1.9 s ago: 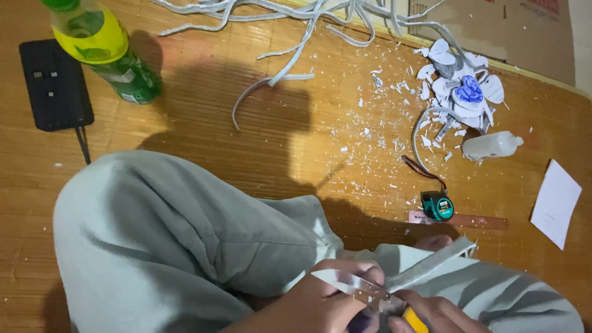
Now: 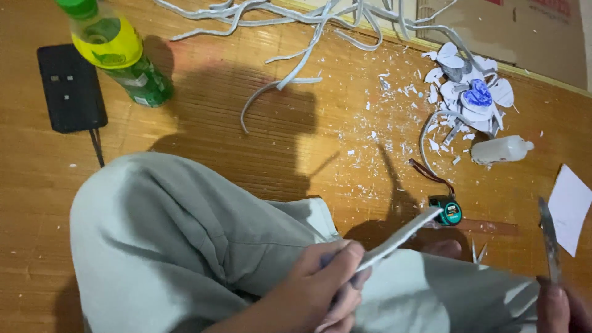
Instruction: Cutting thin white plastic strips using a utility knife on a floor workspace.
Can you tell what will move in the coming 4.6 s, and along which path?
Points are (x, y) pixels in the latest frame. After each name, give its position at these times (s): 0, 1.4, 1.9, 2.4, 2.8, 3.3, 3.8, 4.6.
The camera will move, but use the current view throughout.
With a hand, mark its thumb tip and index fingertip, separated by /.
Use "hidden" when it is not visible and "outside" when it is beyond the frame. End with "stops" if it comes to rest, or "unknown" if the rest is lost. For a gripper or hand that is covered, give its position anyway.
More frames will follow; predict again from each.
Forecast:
knife with yellow handle: (552, 264) (399, 286) (394, 284) (389, 283) (405, 272) (405, 284) (395, 289) (395, 291)
white plastic strip: (387, 246) (409, 251) (400, 244) (405, 247) (409, 247) (420, 255) (412, 251) (409, 252)
left hand: (358, 259)/(357, 290) (375, 290)/(362, 301) (370, 273)/(376, 282) (365, 292)/(351, 299) (373, 278)/(378, 284) (386, 314)/(393, 289) (382, 304)/(382, 290) (383, 300)/(388, 291)
right hand: (539, 284)/(528, 282) (411, 310)/(411, 286) (529, 282)/(533, 296) (396, 305)/(398, 285) (426, 300)/(423, 285) (416, 306)/(420, 267) (405, 309)/(408, 278) (404, 312)/(406, 280)

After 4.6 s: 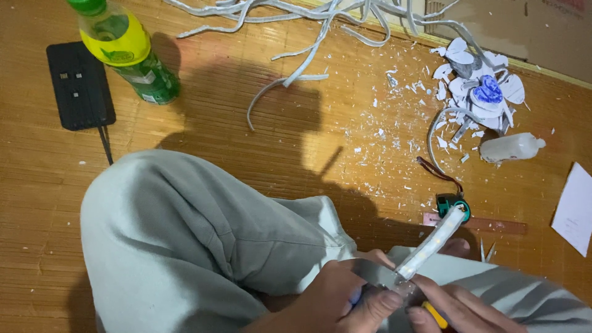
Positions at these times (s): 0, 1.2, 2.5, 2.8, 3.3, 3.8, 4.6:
knife with yellow handle: (405, 290) (403, 277) (400, 276) (397, 275) (399, 274) (399, 272) (400, 268)
left hand: (396, 300)/(401, 291) (414, 307)/(434, 261) (399, 292)/(409, 264) (396, 289)/(408, 269) (395, 289)/(404, 268) (395, 282)/(405, 264) (395, 277)/(387, 292)
right hand: (414, 312)/(416, 279) (410, 301)/(415, 269) (410, 297)/(489, 231) (409, 307)/(505, 229) (409, 297)/(495, 224) (407, 292)/(489, 222) (406, 289)/(490, 220)

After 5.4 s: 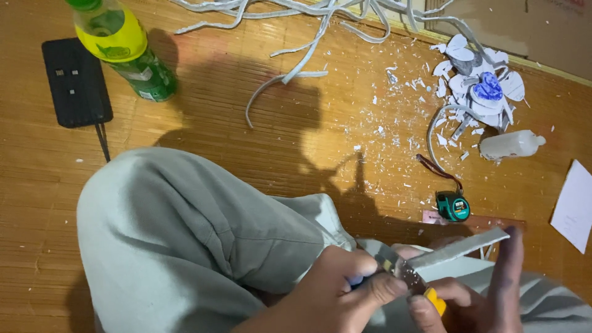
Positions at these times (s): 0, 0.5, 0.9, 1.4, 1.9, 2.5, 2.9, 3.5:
knife with yellow handle: (408, 276) (406, 272) (407, 271) (408, 272) (408, 277) (386, 262) (382, 269) (389, 283)
white plastic strip: (446, 253) (438, 245) (439, 243) (438, 244) (443, 256) (424, 248) (425, 269) (439, 271)
left hand: (397, 290)/(404, 285) (394, 277)/(409, 261) (393, 278)/(411, 259) (395, 275)/(415, 259) (395, 289)/(376, 301) (379, 276)/(392, 263) (384, 296)/(392, 282) (389, 307)/(401, 282)
right hand: (418, 303)/(517, 227) (412, 300)/(505, 224) (412, 298)/(503, 221) (415, 296)/(500, 222) (416, 295)/(504, 231) (404, 282)/(510, 246) (407, 297)/(398, 288) (405, 312)/(392, 290)

